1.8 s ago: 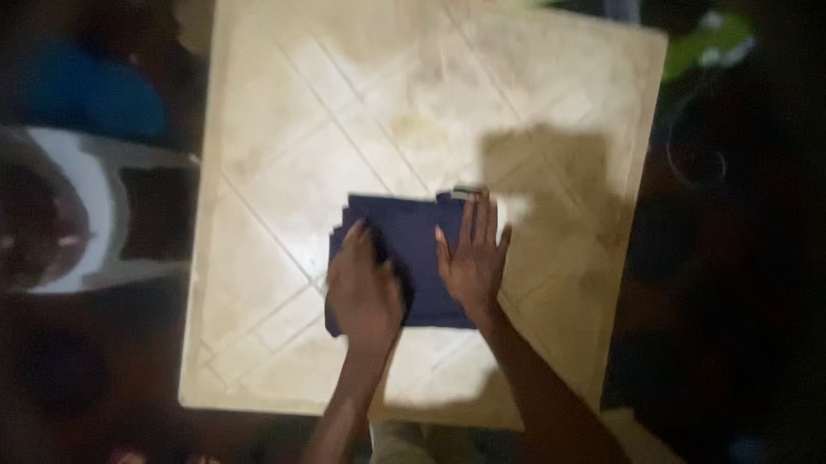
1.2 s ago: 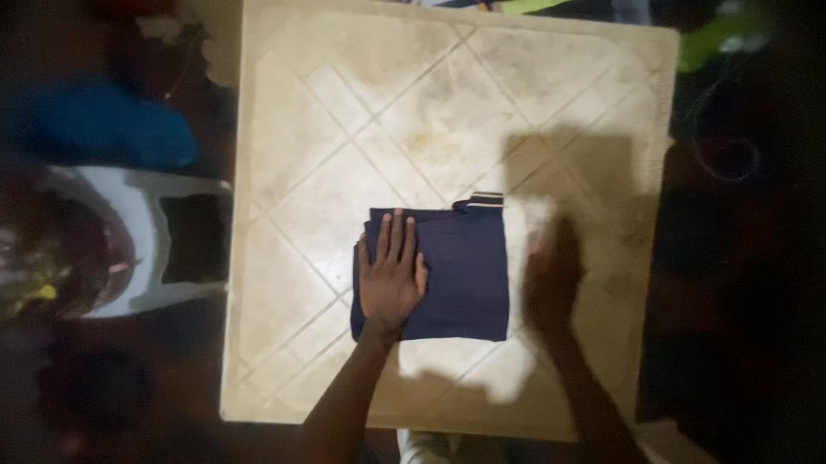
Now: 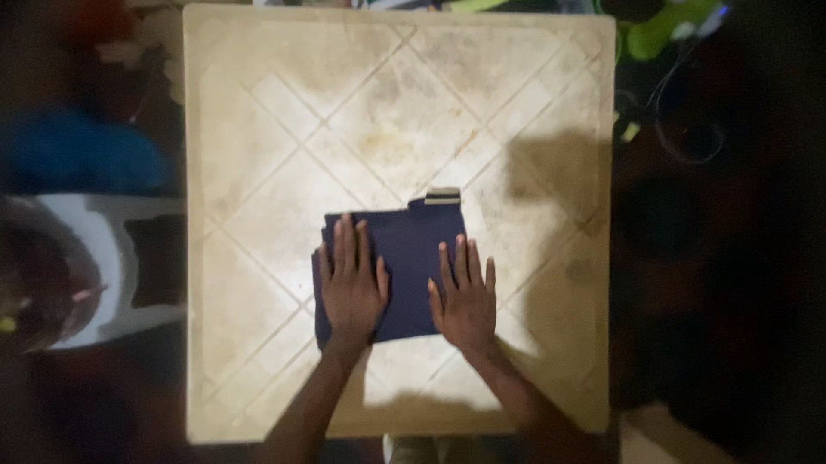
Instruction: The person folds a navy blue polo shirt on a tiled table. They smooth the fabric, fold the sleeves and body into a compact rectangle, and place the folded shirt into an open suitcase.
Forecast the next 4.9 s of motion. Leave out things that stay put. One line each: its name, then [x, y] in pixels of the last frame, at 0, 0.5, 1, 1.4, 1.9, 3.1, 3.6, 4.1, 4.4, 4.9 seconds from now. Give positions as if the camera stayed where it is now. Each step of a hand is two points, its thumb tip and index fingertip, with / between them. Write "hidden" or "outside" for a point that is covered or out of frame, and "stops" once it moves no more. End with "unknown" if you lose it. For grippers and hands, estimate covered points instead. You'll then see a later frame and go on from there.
navy blue polo shirt: [391, 273] [391, 273] [391, 273] [391, 273] [401, 284] [392, 240] [401, 251] stops
left hand: [382, 261]/[363, 226] [385, 273]/[349, 236] [398, 262]/[388, 215] [335, 269]/[309, 274] [363, 297]/[349, 297] [335, 301]/[339, 272] [409, 247]/[398, 218] [366, 237]/[351, 204] [455, 229]/[448, 189] [362, 234]/[338, 200]
right hand: [432, 285]/[445, 248] [431, 274]/[447, 235] [433, 276]/[451, 237] [433, 280]/[451, 242] [444, 274]/[452, 264] [488, 279]/[474, 253] [415, 236]/[429, 201] [415, 234]/[430, 198] [410, 236]/[427, 194] [418, 244]/[433, 209]

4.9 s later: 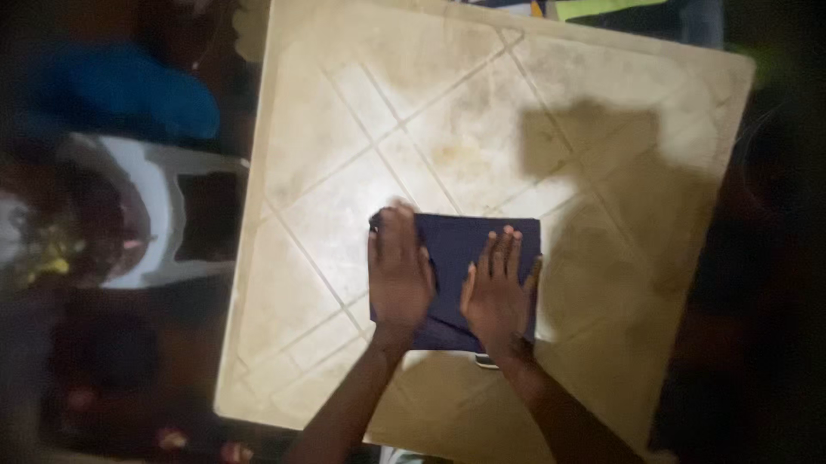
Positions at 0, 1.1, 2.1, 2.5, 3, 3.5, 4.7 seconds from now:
left hand: [421, 250]/[404, 211] [432, 272]/[431, 229] [430, 269]/[426, 228] [427, 262]/[425, 218] [430, 262]/[428, 220] [431, 262]/[424, 219] [397, 306]/[374, 309]
right hand: [473, 268]/[497, 236] [510, 260]/[551, 225] [430, 272]/[453, 228] [509, 240]/[538, 200] [473, 276]/[492, 232] [426, 314]/[444, 273] [477, 267]/[509, 230]

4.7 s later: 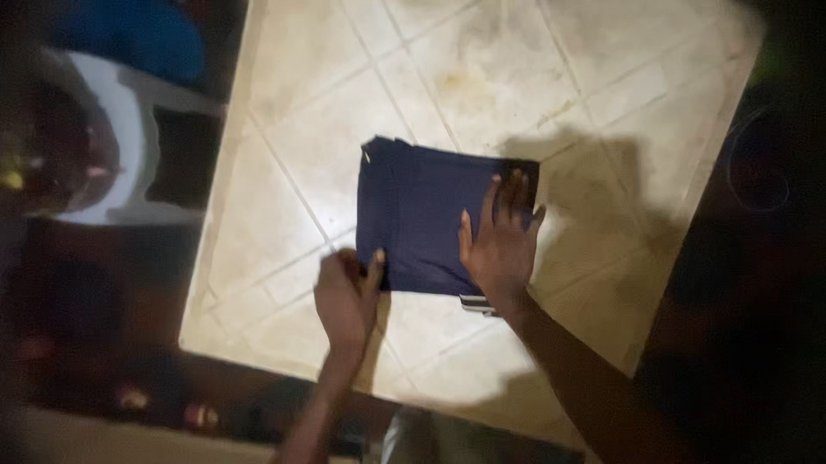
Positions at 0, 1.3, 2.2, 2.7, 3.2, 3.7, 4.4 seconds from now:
left hand: [381, 257]/[356, 261] [415, 210]/[400, 162] [432, 209]/[429, 164] [427, 219]/[422, 172] [420, 218]/[420, 172] [421, 217]/[421, 174] [420, 222]/[424, 177]
right hand: [466, 222]/[500, 186] [466, 214]/[499, 182] [466, 217]/[497, 184] [410, 236]/[427, 192] [427, 220]/[446, 175] [435, 225]/[457, 183] [428, 220]/[449, 174]

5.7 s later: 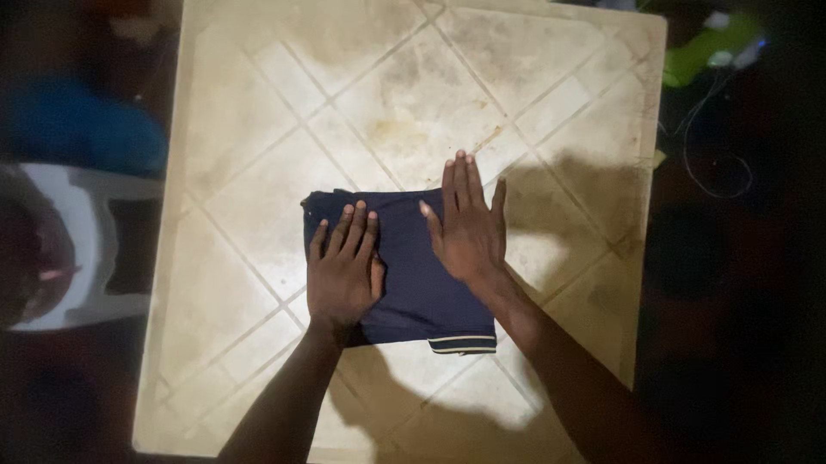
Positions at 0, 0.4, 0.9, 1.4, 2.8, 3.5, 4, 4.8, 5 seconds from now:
left hand: [376, 256]/[371, 212] [375, 254]/[368, 210] [372, 265]/[363, 224] [377, 330]/[369, 311] [414, 265]/[394, 224] [418, 240]/[412, 197] [396, 232]/[383, 190] [353, 251]/[353, 208] [351, 251]/[350, 208]
right hand: [426, 201]/[455, 158] [416, 273]/[441, 230] [434, 270]/[450, 230] [434, 262]/[451, 220] [429, 264]/[446, 222] [431, 265]/[448, 223] [432, 264]/[448, 224] [373, 275]/[384, 219] [415, 236]/[438, 185]

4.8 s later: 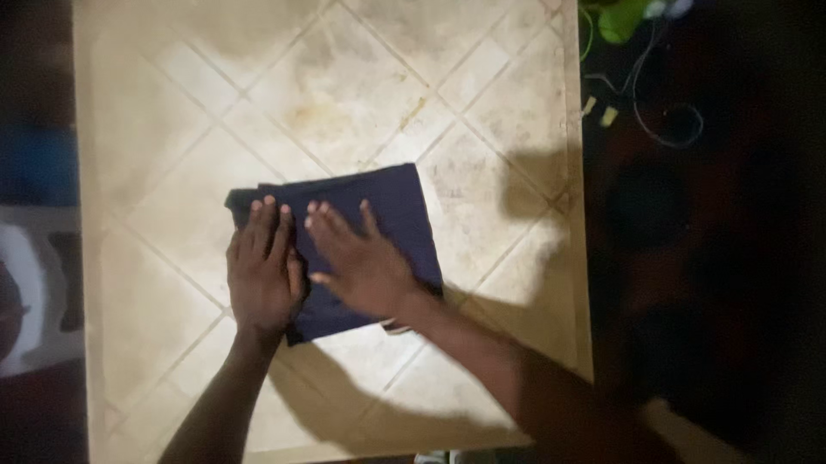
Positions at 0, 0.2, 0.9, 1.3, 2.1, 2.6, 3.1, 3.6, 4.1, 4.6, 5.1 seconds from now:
right hand: [316, 272]/[319, 213] [353, 225]/[369, 170] [344, 203]/[384, 157] [335, 231]/[361, 176] [422, 249]/[434, 257] [343, 248]/[355, 197] [353, 253]/[376, 204] [284, 258]/[291, 209] [310, 200]/[328, 148] [319, 177]/[334, 128] [338, 177]/[356, 128]

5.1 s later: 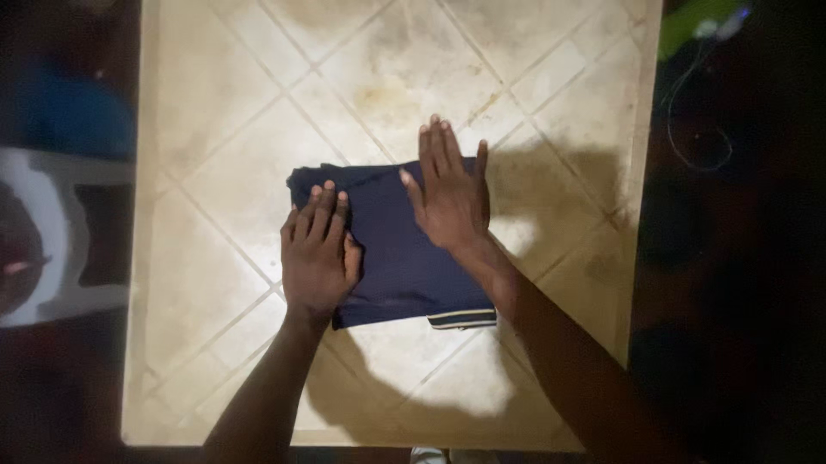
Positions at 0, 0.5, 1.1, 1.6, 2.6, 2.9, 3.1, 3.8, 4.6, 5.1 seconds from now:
left hand: [349, 236]/[341, 195] [345, 234]/[332, 195] [342, 242]/[331, 198] [344, 238]/[333, 197] [344, 237]/[332, 197] [355, 244]/[333, 198] [428, 244]/[417, 197] [402, 259]/[389, 212] [361, 304]/[333, 262] [415, 244]/[405, 203]
right hand: [405, 171]/[428, 123] [346, 217]/[353, 160] [400, 173]/[425, 123] [384, 204]/[403, 154] [425, 221]/[456, 175] [439, 223]/[472, 182] [435, 231]/[466, 187] stops

